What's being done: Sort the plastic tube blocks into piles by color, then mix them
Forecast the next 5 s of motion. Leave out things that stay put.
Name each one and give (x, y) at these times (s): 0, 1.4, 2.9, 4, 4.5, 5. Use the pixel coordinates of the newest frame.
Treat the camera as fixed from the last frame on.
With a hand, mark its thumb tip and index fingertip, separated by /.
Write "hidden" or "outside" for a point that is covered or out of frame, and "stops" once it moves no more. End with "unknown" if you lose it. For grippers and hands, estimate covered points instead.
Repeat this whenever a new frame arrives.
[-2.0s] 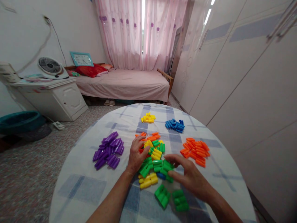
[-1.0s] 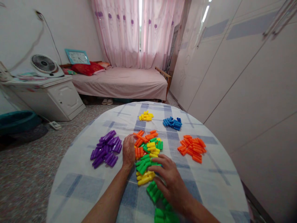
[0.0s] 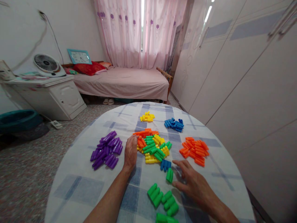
green tube block: (170, 175) (169, 166) hidden hidden hidden hidden
yellow tube block: hidden hidden (168, 151) (150, 115) (153, 114) (153, 114)
yellow tube block: (159, 139) (159, 139) (159, 139) (159, 139) (161, 140) (164, 130)
right hand: (176, 179)/(171, 161) (165, 172)/(163, 163) (168, 153)/(165, 153) (151, 113)/(152, 113) (164, 140)/(163, 138) (164, 128)/(164, 128)

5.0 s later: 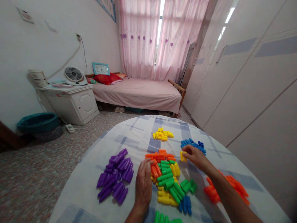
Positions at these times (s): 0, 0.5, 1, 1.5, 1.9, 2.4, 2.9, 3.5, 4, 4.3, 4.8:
yellow tube block: (183, 156) (168, 134) (173, 135) hidden hidden hidden hidden hidden hidden hidden hidden
yellow tube block: (175, 169) (175, 169) (174, 169) (169, 133) (172, 135) stops
yellow tube block: (167, 198) (167, 198) (167, 198) (167, 198) (167, 198) (167, 198) (167, 198) (168, 204) (166, 188) (167, 189) (167, 190)
left hand: (148, 165)/(154, 162) (148, 165)/(153, 162) (148, 165)/(154, 163) (148, 165)/(154, 162) (148, 164)/(154, 162) (154, 167)/(158, 162) (159, 174)/(153, 162) (171, 195)/(166, 163) (170, 195)/(167, 165) (165, 194)/(164, 185) (164, 192)/(163, 186)
right hand: (182, 153)/(182, 152) (169, 133)/(168, 132) (179, 175)/(172, 162) (168, 134)/(169, 132) (180, 148)/(180, 144) (183, 173)/(180, 165) (186, 173)/(180, 165) (185, 173)/(180, 165) (186, 172)/(181, 165) (185, 172)/(180, 166) (183, 173)/(179, 168)

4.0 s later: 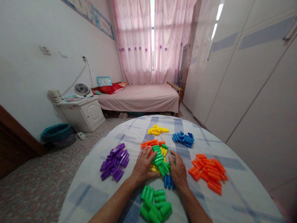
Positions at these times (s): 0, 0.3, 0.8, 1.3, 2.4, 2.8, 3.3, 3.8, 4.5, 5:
yellow tube block: (155, 170) (154, 169) (154, 170) (154, 165) (149, 130) (150, 129) (150, 129) hidden hidden hidden
yellow tube block: hidden (144, 155) (144, 155) (144, 155) (144, 155) (144, 156) (139, 151) (154, 125) hidden hidden
green tube block: hidden hidden hidden hidden (159, 156) (159, 156) (159, 156) (159, 156) (158, 159) (156, 162)
green tube block: hidden hidden hidden hidden (154, 163) (154, 163) (154, 163) (154, 163) (153, 162) (149, 166)
left hand: (159, 176)/(157, 153) (154, 174)/(153, 167) (154, 173)/(152, 169) (150, 169)/(152, 166) (146, 134)/(147, 132) (144, 163)/(146, 154) (140, 156)/(144, 151) (154, 127)/(153, 123) (157, 166)/(162, 156) (161, 169)/(166, 159)

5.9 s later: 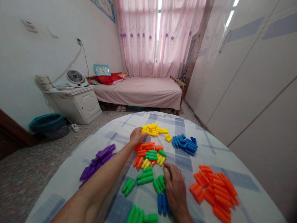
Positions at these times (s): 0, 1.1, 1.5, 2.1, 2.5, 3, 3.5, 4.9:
yellow tube block: (161, 160) (161, 160) (161, 160) (164, 172) (163, 173) (161, 169) (160, 169) (160, 166)
yellow tube block: (146, 164) (142, 162) (143, 164) (144, 166) (143, 159) (146, 163) (148, 167) (148, 167)
orange tube block: hidden (149, 164) (149, 164) (153, 168) (152, 158) (165, 166) (167, 167) (186, 172)
orange tube block: (138, 162) hidden hidden hidden hidden hidden (132, 167) (144, 163)
green tube block: (129, 186) (129, 186) (129, 186) (129, 186) (129, 186) (129, 186) (132, 184) (138, 181)
left hand: (146, 133)/(143, 129) (143, 163)/(143, 161) (145, 167)/(146, 163) (146, 171)/(150, 166) (148, 162)/(149, 160) (148, 165)/(152, 160) (137, 180)/(136, 161) (139, 163)/(142, 157)
right hand: (166, 169)/(162, 166) (165, 169)/(162, 165) (165, 171)/(162, 163) (164, 171)/(163, 165) (161, 170)/(162, 163) (166, 167)/(164, 166) (165, 167)/(163, 166) (181, 168)/(177, 161)

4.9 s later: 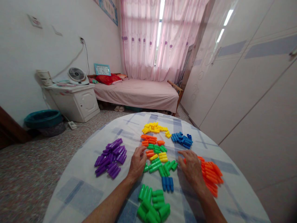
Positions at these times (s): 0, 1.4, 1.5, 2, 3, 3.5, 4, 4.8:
yellow tube block: (163, 157) (165, 129) (164, 129) (163, 128) (163, 128) (163, 128) hidden hidden
yellow tube block: (154, 157) (154, 157) (154, 157) (154, 157) (179, 153) (179, 151) (161, 130) hidden
orange tube block: (150, 154) (150, 153) (150, 152) (149, 152) (149, 152) (149, 152) (149, 152) (180, 153)
right hand: (181, 157)/(177, 153) (165, 131)/(167, 128) (166, 132)/(167, 129) (157, 142)/(157, 143) (179, 156)/(180, 150) (178, 152)/(178, 148) (159, 132)/(160, 129) (180, 151)/(178, 149)

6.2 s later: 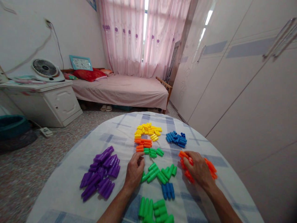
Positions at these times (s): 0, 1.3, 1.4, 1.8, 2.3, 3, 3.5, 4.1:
blue tube block: (168, 191) (168, 191) (168, 191) (168, 191) (168, 191) (158, 171) (147, 166) (147, 166)
green tube block: (152, 173) (151, 173) (150, 173) (149, 180) (155, 198) (147, 195) stops
orange tube block: (140, 149) (140, 149) (140, 149) (140, 149) (140, 149) (140, 149) (141, 148) (138, 158)
left hand: (143, 160)/(146, 155) (153, 178)/(156, 166) (152, 178)/(156, 167) (149, 189)/(158, 176) (166, 197)/(172, 189) (158, 173)/(159, 171) (139, 151)/(142, 147) (140, 161)/(141, 156)
right hand: (185, 157)/(183, 154) (171, 167)/(167, 160) (172, 166)/(167, 161) (172, 167)/(167, 162) (176, 165)/(169, 161) (175, 166)/(168, 163) (173, 166)/(168, 163) (172, 166)/(168, 163)

